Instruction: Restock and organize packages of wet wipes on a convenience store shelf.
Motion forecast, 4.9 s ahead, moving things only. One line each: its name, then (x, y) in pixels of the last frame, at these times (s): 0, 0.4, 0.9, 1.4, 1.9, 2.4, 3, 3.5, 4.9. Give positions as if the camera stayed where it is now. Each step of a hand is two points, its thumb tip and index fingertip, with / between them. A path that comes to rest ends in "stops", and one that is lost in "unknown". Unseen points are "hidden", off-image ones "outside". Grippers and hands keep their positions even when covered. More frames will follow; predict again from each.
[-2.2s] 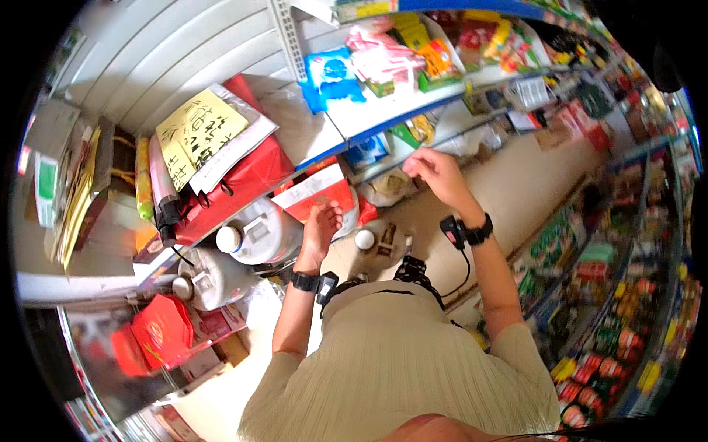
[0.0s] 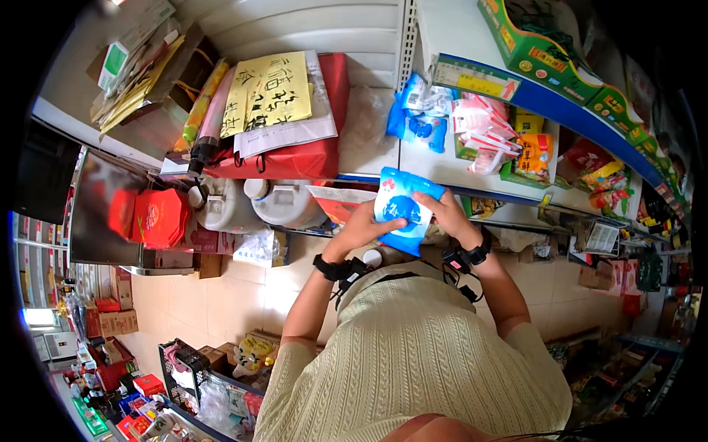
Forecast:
blue and white packet: (405, 210) (406, 221) (377, 221) (360, 207) (375, 150) (368, 159) stops
crumpled clear plastic wrapper: (364, 119) (364, 119) (364, 119) (402, 106) (460, 175) (339, 206) (297, 238) (266, 232) hidden
yellow paper with handwriting: (268, 93) (268, 93) (268, 93) (268, 93) (268, 93) (268, 93) (261, 91) (276, 86) (329, 222)
left hand: (402, 223)/(401, 211) (403, 231)/(400, 224) (371, 218)/(374, 219) (356, 208)/(357, 205) (387, 158)/(361, 136) (334, 178)/(338, 165) (277, 212)/(279, 217) (244, 224)/(251, 211) (326, 242)/(297, 216)
right hand: (415, 193)/(409, 196) (415, 211)/(416, 209) (387, 158)/(388, 146) (427, 110)/(422, 107) (482, 164)/(482, 143) (362, 204)/(350, 195) (281, 120)/(265, 88) (307, 86)/(287, 74) (342, 200)/(326, 201)

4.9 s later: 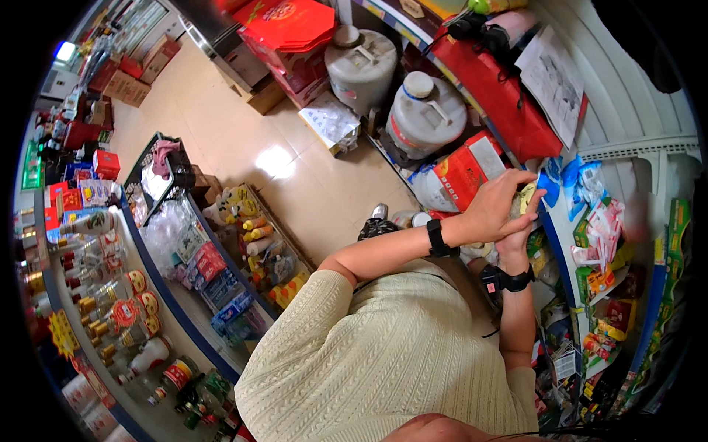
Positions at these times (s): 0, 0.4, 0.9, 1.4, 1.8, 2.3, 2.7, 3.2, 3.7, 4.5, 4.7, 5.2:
yellow paper with handwriting: (524, 199) (457, 232) (392, 130) (365, 154) (364, 158) (326, 125) (328, 109) (341, 89) (352, 117) (316, 128) (313, 119) hidden
clear plastic bag: (332, 120) (332, 120) (332, 120) (332, 120) (332, 120) (321, 108) (325, 110) (346, 112) (355, 129) (325, 135) (324, 121) (328, 121)
left hand: (535, 219)/(531, 178) (468, 202)/(464, 207) (364, 139)/(366, 144) (350, 150)/(346, 144) (340, 146)/(330, 138) (307, 117)/(306, 108) (308, 124)/(315, 107) (324, 115)/(330, 117) (345, 114)/(352, 124) (323, 134)/(313, 142) (323, 123)/(312, 135) (297, 152)/(299, 157)
right hand: (543, 195)/(514, 175) (483, 200)/(456, 189) (396, 129)/(392, 127) (367, 152)/(368, 155) (368, 159)/(371, 157) (326, 125)/(325, 118) (331, 109)/(343, 100) (343, 99)/(356, 95) (349, 149)/(353, 140) (402, 202)/(397, 203) (381, 192)/(378, 195) (379, 158)/(377, 159)

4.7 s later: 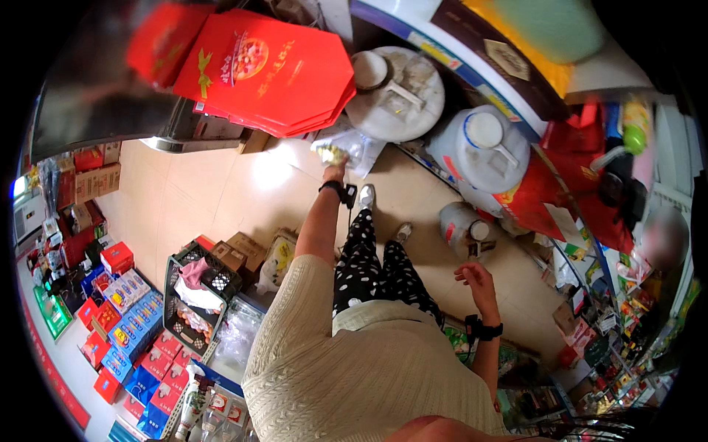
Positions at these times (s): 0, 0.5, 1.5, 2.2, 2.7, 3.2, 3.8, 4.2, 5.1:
blue and white packet: (611, 235) (611, 235) (611, 235) (611, 235) (611, 235) (611, 235) (611, 235) (612, 232) (598, 266)
pink cloth: (194, 273) (194, 273) (191, 274) (278, 206) (415, 239) (508, 312) (542, 299) (587, 302) (589, 243)
left hand: (346, 157)/(335, 169) (333, 203)/(334, 204) (189, 272)/(190, 267) (283, 338)/(275, 337) (345, 245)/(331, 201) (501, 316)/(506, 303) (559, 292)/(560, 279) (605, 248)/(607, 216) (589, 270)/(601, 247)
right hand: (467, 269)/(462, 268) (461, 240)/(457, 238) (394, 218)/(393, 217) (352, 221)/(345, 199) (456, 258)/(451, 244) (524, 329)/(529, 309) (542, 309)/(553, 299) (596, 305)/(609, 302) (597, 226)/(595, 223)

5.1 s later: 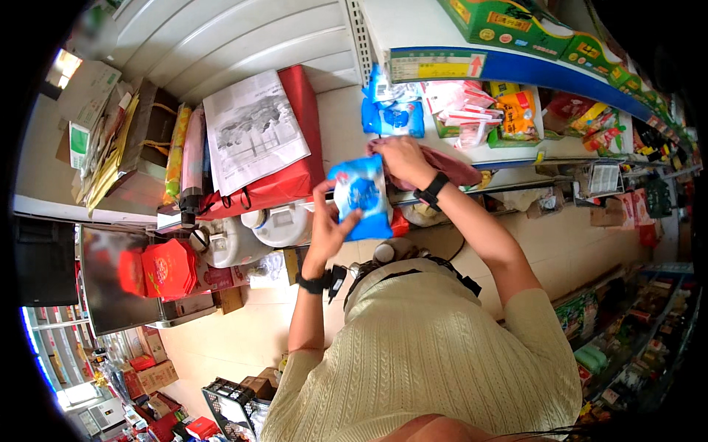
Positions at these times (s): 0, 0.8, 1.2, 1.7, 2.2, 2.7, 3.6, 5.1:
blue and white packet: (361, 197) (324, 233) (302, 244) (298, 257) (302, 255) (292, 224) (318, 217) (329, 211)
pink cloth: (437, 165) (398, 138) (397, 143) (400, 142) (220, 107) (235, 131) stops
left hand: (358, 211)/(336, 185) (323, 250)/(307, 222) (304, 257)/(287, 232) (301, 270)/(279, 246) (306, 268)/(284, 243) (304, 243)/(271, 227) (308, 205)/(309, 198) (276, 197)/(306, 180)
right hand: (388, 154)/(387, 154) (331, 137)/(334, 136) (345, 172)/(342, 168) (348, 143)/(339, 141) (209, 133)/(161, 119) (316, 206)/(303, 190) (321, 199)/(329, 196) (343, 217)/(345, 212)

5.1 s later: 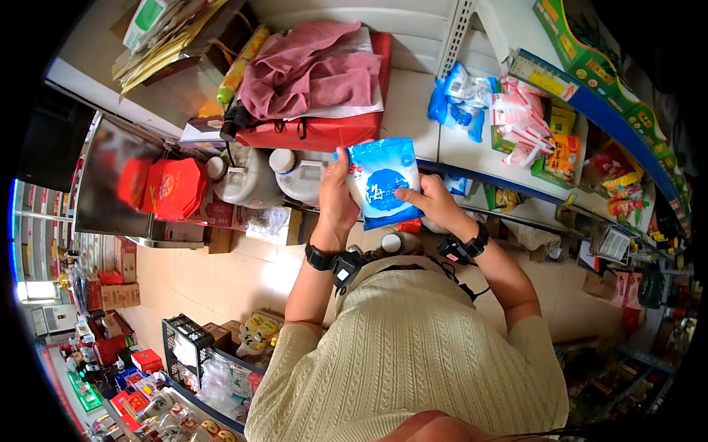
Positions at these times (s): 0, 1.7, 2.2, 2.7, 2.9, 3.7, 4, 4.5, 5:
blue and white packet: (384, 182) (379, 175) (377, 181) (387, 179) (405, 162) (439, 158) (422, 127) (415, 122) (408, 118)
left hand: (338, 147)/(371, 144) (356, 167)/(369, 173) (339, 161)/(357, 166) (343, 156)/(364, 158) (406, 199)/(399, 179) (431, 171)/(429, 169) (416, 141)/(401, 118) unknown
right hand: (394, 193)/(393, 190) (399, 214)/(405, 218) (401, 217)/(405, 221) (399, 210)/(400, 198) (413, 191)/(410, 189) (435, 190)/(438, 175) (454, 147)/(459, 145) (454, 129)/(463, 118) (473, 119)/(477, 123)

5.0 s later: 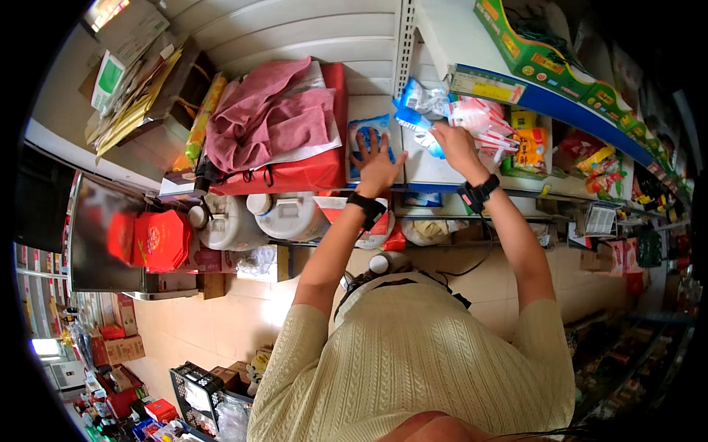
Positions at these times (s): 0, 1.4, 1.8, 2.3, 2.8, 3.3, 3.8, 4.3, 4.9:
blue and white packet: (423, 130) (471, 209) (462, 223) (425, 222) (401, 224) (395, 218) (375, 219) (370, 208) (383, 203)
left hand: (404, 154)/(385, 137) (448, 215)/(451, 200) (451, 227)/(455, 209) (421, 204)/(422, 200) (393, 202)/(398, 200) (390, 208)/(387, 204) (363, 206)/(366, 202) (352, 192)/(356, 188) (395, 234)/(389, 212)
right hand: (434, 133)/(438, 136) (488, 200)/(482, 197) (467, 206)/(467, 198) (452, 190)/(439, 199) (428, 181)/(428, 199) (409, 197)/(413, 196) (436, 172)/(425, 192) (378, 224)/(379, 205) (405, 188)/(397, 198)

